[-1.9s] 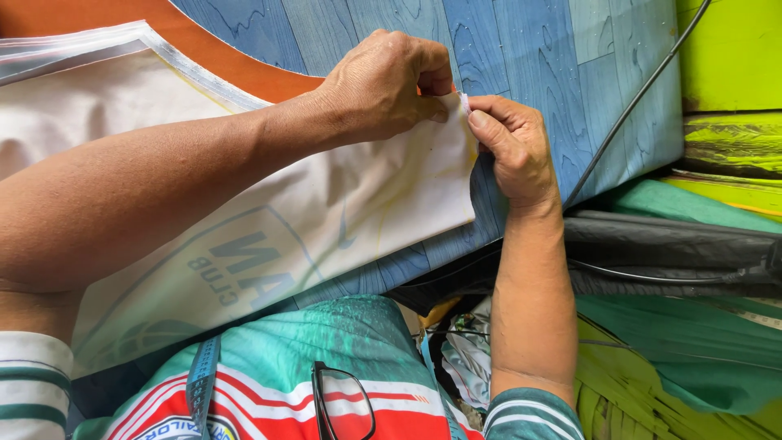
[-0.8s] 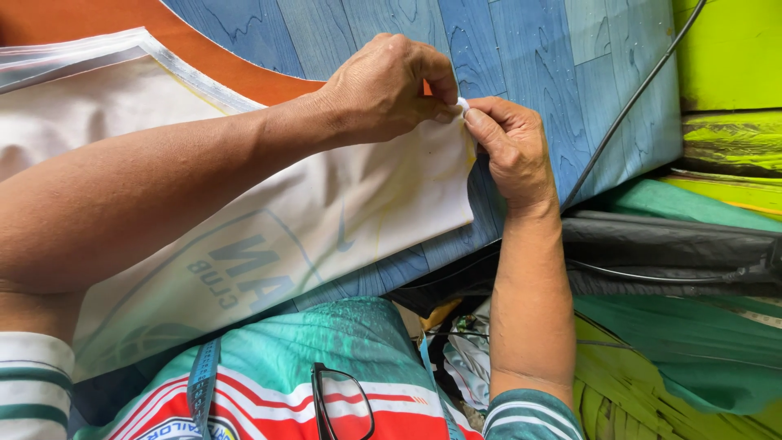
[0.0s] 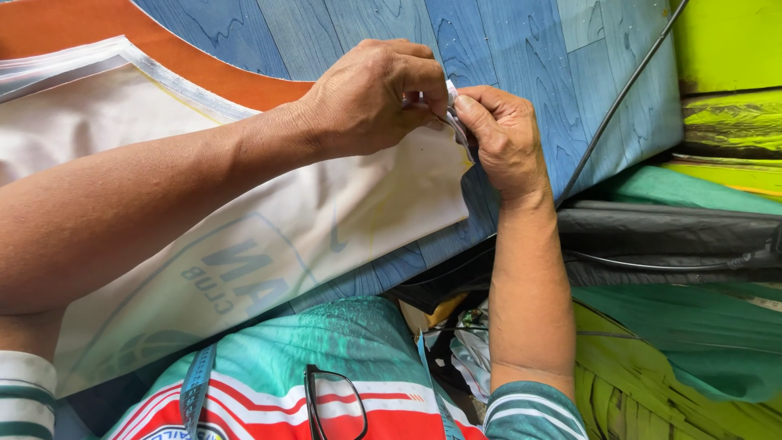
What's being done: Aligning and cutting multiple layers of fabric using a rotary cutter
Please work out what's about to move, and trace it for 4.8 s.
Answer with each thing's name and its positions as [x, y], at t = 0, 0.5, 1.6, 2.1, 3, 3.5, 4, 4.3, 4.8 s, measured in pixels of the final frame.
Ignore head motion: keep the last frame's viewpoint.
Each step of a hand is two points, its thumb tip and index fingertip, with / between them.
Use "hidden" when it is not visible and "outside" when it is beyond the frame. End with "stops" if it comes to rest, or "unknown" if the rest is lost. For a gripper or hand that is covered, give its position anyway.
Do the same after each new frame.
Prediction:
stack of white and orange jersey fabric: [257, 220] [256, 219] [257, 219] [255, 217] [274, 221] [316, 230] [291, 193] [279, 186] [290, 187]
left hand: [441, 114]/[438, 111] [443, 108]/[439, 90] [444, 110]/[446, 104] [439, 121]/[441, 110] [443, 132]/[494, 123] [461, 82]/[499, 115] [429, 64]/[457, 60] [414, 72]/[443, 63] [429, 64]/[460, 45]
right hand: [461, 101]/[445, 108] [459, 102]/[442, 100] [462, 109]/[443, 105] [482, 101]/[441, 113] [460, 201]/[462, 177] [449, 222]/[450, 208] [451, 192]/[452, 198] [449, 189]/[450, 193] [450, 195]/[463, 193]

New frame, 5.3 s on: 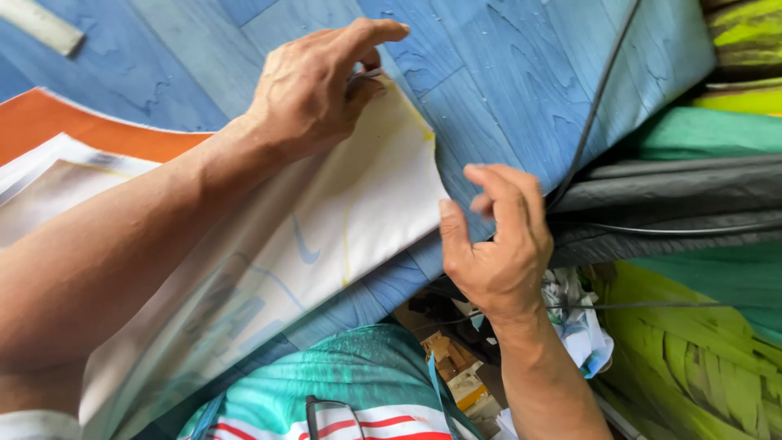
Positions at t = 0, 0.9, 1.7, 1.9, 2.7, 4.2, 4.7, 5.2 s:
stack of white and orange jersey fabric: [238, 244] [165, 285] [151, 274] [161, 277] [125, 260] [170, 316] [138, 274] [188, 308]
left hand: [368, 81]/[394, 29] [159, 210]/[137, 154] [109, 155]/[103, 154] [135, 200]/[98, 181] [55, 205]/outside [237, 225]/[236, 155] [204, 150]/[189, 128] [276, 233]/[296, 155]
right hand: [437, 201]/[459, 171] [345, 221]/[367, 132] [346, 212]/[368, 126] [349, 214]/[372, 128] [345, 216]/[374, 126] [350, 216]/[373, 115] [318, 226]/[321, 126] [355, 210]/[354, 109]

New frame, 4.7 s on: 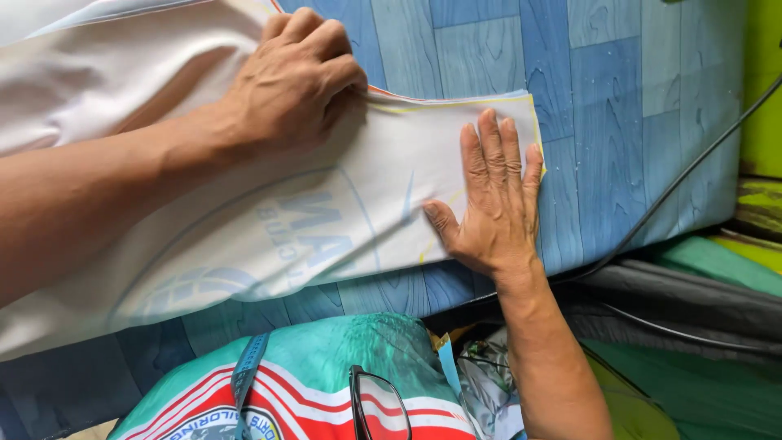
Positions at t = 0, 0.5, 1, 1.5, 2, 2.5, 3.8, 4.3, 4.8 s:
stack of white and orange jersey fabric: [257, 183] [286, 230] [275, 241] [269, 223] [277, 216] [260, 214] [354, 180] [411, 160] [417, 147]
left hand: [361, 106]/[359, 84] [401, 197]/[435, 143] [386, 176]/[424, 137] [387, 164]/[430, 130] [385, 172]/[428, 135] [389, 216]/[431, 127] [505, 102]/[510, 100] [492, 91]/[507, 100] [509, 98]/[521, 99]
right hand: [424, 207]/[468, 130] [454, 207]/[492, 128] [404, 286]/[400, 272] [487, 253]/[460, 232] [509, 231]/[535, 218] [517, 208]/[549, 210] [480, 257]/[508, 214] [494, 243]/[516, 206] [489, 242]/[511, 207]

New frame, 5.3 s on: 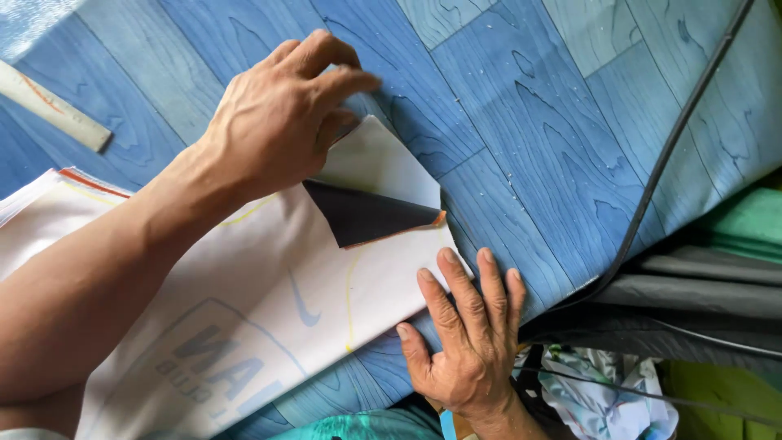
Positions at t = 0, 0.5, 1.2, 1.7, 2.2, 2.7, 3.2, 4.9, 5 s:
stack of white and orange jersey fabric: [208, 287] [215, 309] [219, 293] [214, 290] [218, 290] [219, 291] [213, 316] [193, 296] [193, 296]
left hand: [358, 126]/[381, 95] [357, 258]/[375, 210] [352, 144]/[373, 121] [329, 135]/[364, 88] [332, 130]/[371, 76] [352, 139]/[367, 108] [366, 230]/[376, 196] [296, 305]/[318, 215] [295, 303]/[316, 214]

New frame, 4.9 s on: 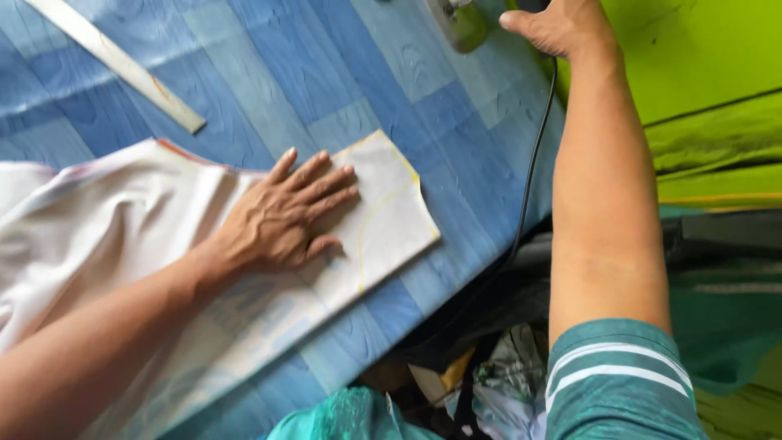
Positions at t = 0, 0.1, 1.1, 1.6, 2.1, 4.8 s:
electric rotary fabric cutter: [495, 10] outside [514, 375] [475, 401] [457, 386] [456, 370]
left hand: [343, 244]/[358, 187] [343, 242]/[357, 186] [350, 241]/[366, 185] [337, 220]/[354, 186] [340, 205]/[339, 196] unknown

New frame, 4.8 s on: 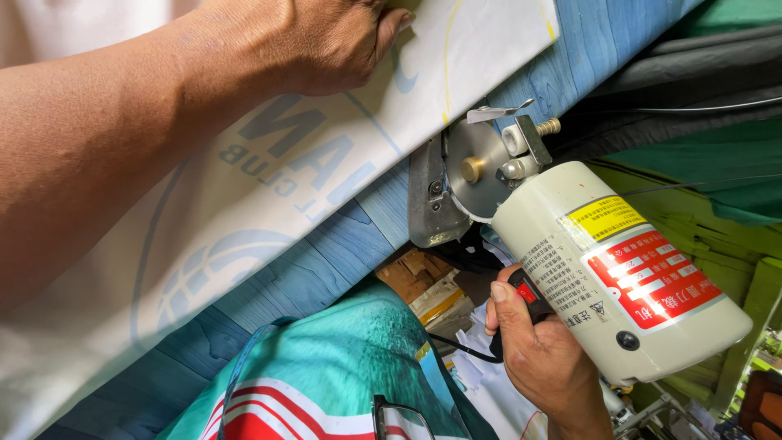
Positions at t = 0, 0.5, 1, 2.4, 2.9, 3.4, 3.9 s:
stack of white and orange jersey fabric: [244, 141] [244, 141] [244, 141] [244, 141] [244, 141] [241, 156] [252, 167]
right hand: [502, 279]/[493, 307] [513, 281]/[507, 316] [510, 278]/[505, 306] [499, 284]/[496, 317] [493, 281]/[492, 301] [484, 282]/[486, 297] [484, 283]/[484, 295]

